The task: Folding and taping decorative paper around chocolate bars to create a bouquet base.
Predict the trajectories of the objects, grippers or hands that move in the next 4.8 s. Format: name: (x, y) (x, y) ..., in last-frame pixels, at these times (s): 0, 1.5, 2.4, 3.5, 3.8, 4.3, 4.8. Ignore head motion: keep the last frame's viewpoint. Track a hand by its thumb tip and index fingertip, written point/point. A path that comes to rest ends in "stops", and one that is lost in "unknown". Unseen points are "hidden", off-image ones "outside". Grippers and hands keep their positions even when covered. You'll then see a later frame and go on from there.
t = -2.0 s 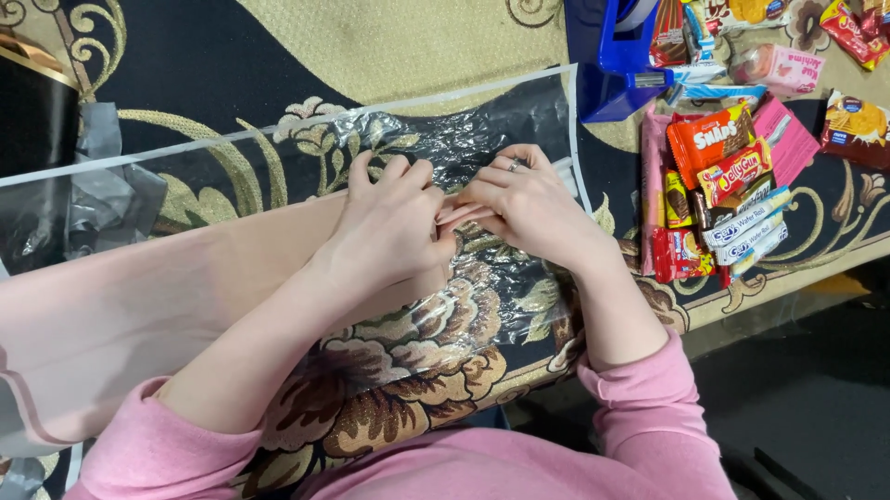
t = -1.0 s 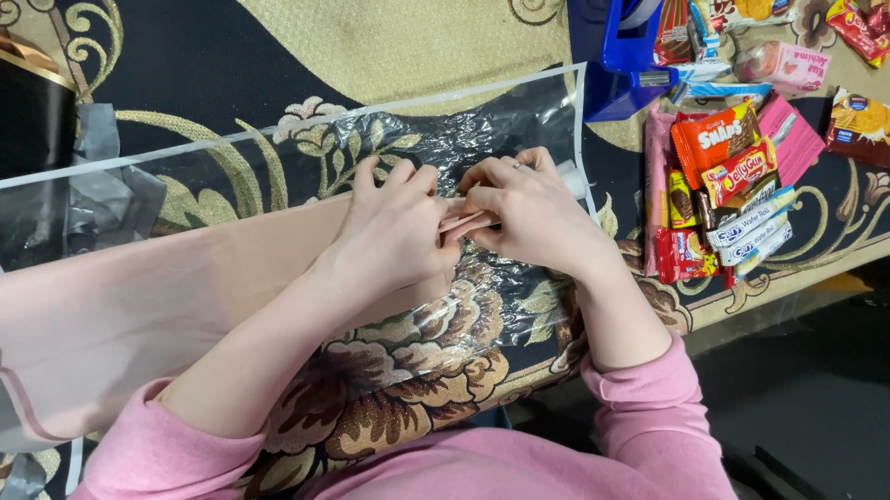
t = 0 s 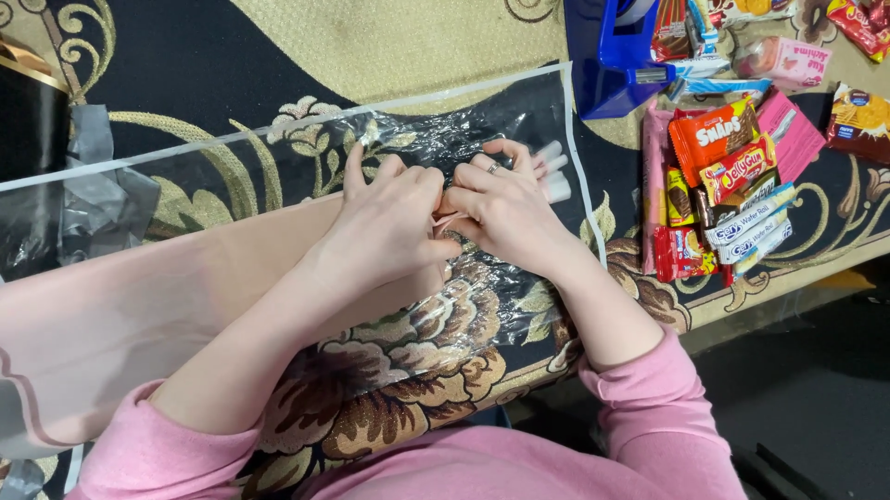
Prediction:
left hand: (445, 241)/(428, 220) (417, 248)/(427, 235) (417, 238)/(421, 218) (429, 238)/(419, 214) stops
right hand: (447, 221)/(461, 214) (443, 228)/(450, 212) (432, 230)/(450, 217) (533, 206)/(539, 186) (494, 232)/(499, 204) (494, 229)/(514, 218) (492, 226)/(507, 210)

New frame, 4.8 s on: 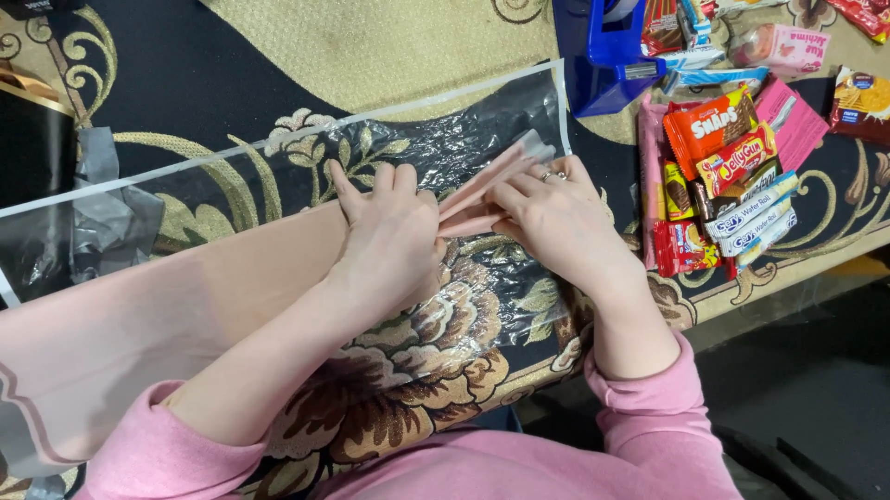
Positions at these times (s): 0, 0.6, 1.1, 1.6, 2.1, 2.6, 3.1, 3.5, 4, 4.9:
right hand: (488, 228)/(502, 211) (495, 240)/(501, 235) (486, 208)/(495, 210) (454, 226)/(460, 218) (446, 230)/(464, 229) (439, 228)/(460, 224) (522, 194)/(528, 192) (590, 165)/(587, 162) (535, 221)/(544, 214) (494, 226)/(498, 218)

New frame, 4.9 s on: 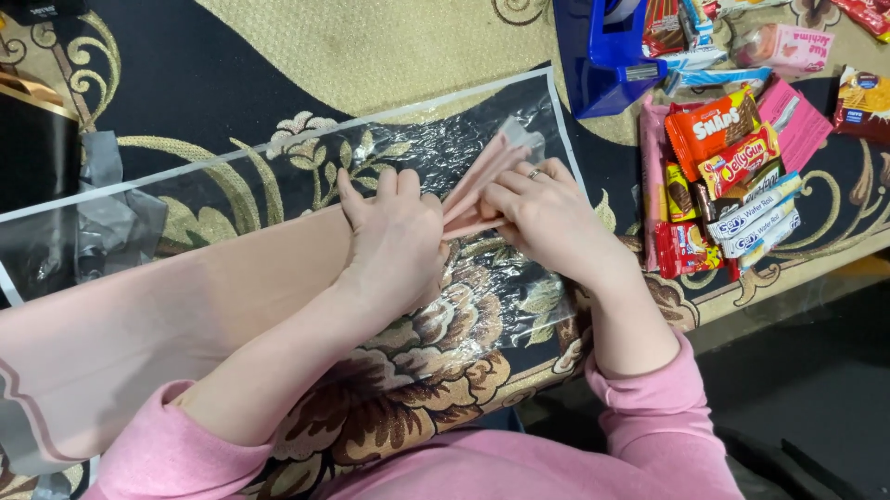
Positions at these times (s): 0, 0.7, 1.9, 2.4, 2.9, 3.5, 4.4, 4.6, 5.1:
block wrapped in pink paper: (260, 285) (263, 282) (261, 285) (258, 287) (251, 301) (252, 302) (256, 292) stops
left hand: (436, 247)/(420, 220) (433, 247)/(421, 219) (432, 246)/(421, 218) (437, 248)/(424, 219) (413, 264)/(409, 181) (422, 264)/(423, 208) (428, 248)/(436, 235) (416, 248)/(438, 235) (415, 256)/(436, 237)
right hand: (494, 227)/(498, 219) (547, 187)/(544, 162) (460, 221)/(465, 224) (486, 227)/(486, 228) (438, 240)/(439, 215) (423, 238)/(442, 236) (503, 240)/(507, 209) (571, 141)/(578, 100) (646, 40)/(669, 27)

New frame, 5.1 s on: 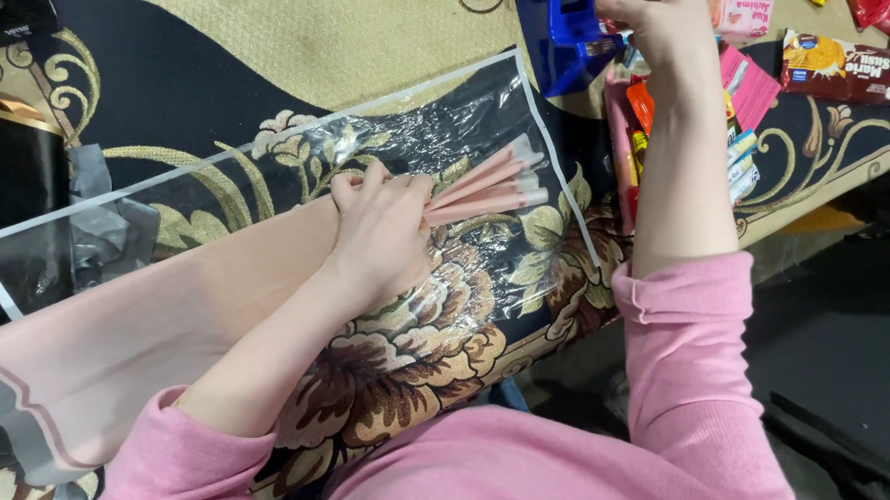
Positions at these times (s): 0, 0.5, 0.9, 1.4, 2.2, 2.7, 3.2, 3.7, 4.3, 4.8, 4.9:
piece of clear tape: hidden (606, 64) (601, 67) (505, 167) (434, 194) (437, 198) (436, 209) (436, 219) (434, 211) hidden hidden
left hand: (405, 234)/(423, 216) (408, 229)/(423, 213) (406, 229)/(423, 212) (420, 225)/(420, 201) (420, 222)/(423, 173) (422, 227)/(423, 203) (425, 224)/(420, 210) (427, 221)/(420, 211) (426, 223)/(420, 211) (425, 222)/(423, 188) (428, 228)/(419, 185)
right hand: (601, 12)/outside (607, 67)/(600, 93) (581, 80)/(587, 96) (528, 143)/(516, 140) (458, 196)/(455, 155) (448, 193)/(443, 154) (472, 220)/(458, 200) (448, 226)/(445, 227) (437, 223)/(438, 235) (439, 215)/(440, 189) (433, 224)/(417, 181)

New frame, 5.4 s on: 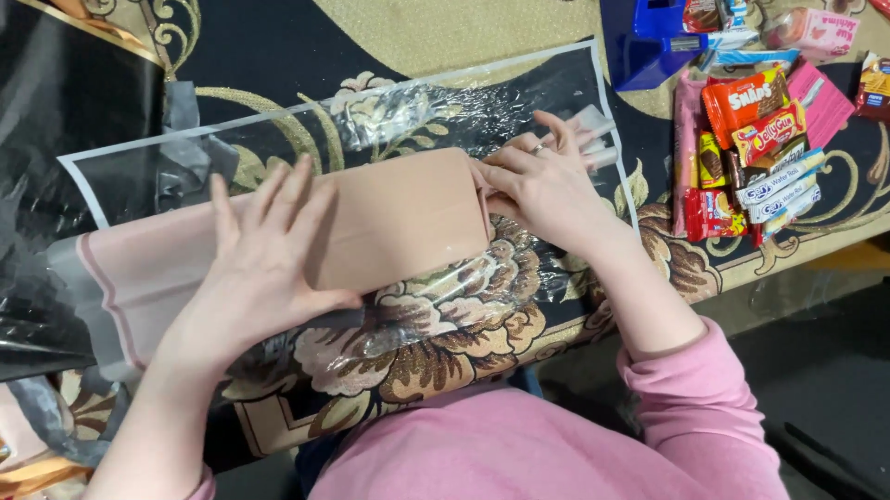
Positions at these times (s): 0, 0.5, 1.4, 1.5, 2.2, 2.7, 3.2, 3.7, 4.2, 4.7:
block wrapped in pink paper: (334, 232) (329, 235) (379, 242) (378, 242) (381, 229) (372, 225) stops
clear cellophane sheet with white border: (369, 219) (369, 219) (409, 228) (410, 227) (384, 225) (396, 202) (390, 204) (380, 208) stops
left hand: (363, 307)/(328, 176) (319, 304)/(288, 186) (297, 172)/(324, 146) (284, 182)/(316, 156) (358, 361)/(362, 358) (419, 356)/(420, 311) (384, 343)/(407, 318) (387, 342)/(398, 328) (387, 336)/(392, 320) (404, 290)/(414, 295)
right hand: (483, 204)/(472, 166) (472, 197)/(489, 194) (522, 193)/(535, 196) (527, 192)/(542, 195) (556, 188)/(538, 110) (417, 270)/(359, 190) (423, 268)/(377, 185) (421, 267)/(376, 185) (417, 157)/(397, 120) (426, 102)/(420, 105)

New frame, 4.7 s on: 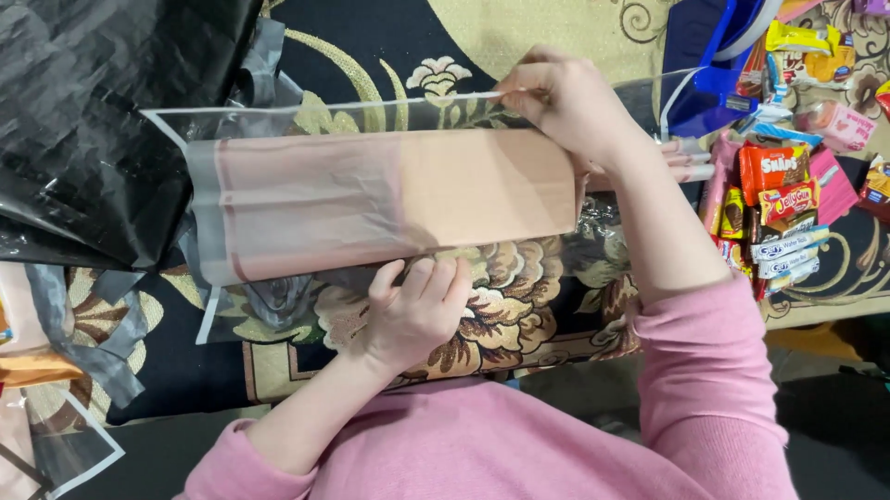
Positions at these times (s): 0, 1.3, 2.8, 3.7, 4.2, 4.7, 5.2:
block wrapped in pink paper: (431, 190) (424, 176) (415, 187) (427, 191) (424, 197) (396, 187) (374, 186)
clear cellophane sheet with white border: (438, 187) (428, 171) (381, 220) (384, 202) (387, 212) (382, 201) (382, 201)
left hand: (458, 258)/(463, 266) (491, 248)/(458, 213) (446, 140)/(472, 129) (508, 137)/(497, 133) (509, 135)/(495, 137) (509, 277)/(528, 254) (473, 332)/(497, 282)
right hand: (506, 95)/(498, 96) (482, 238)/(497, 135) (590, 175)/(573, 152) (588, 156)/(586, 123) (589, 146)/(593, 127) (583, 134)/(584, 121) (581, 133)/(575, 126)

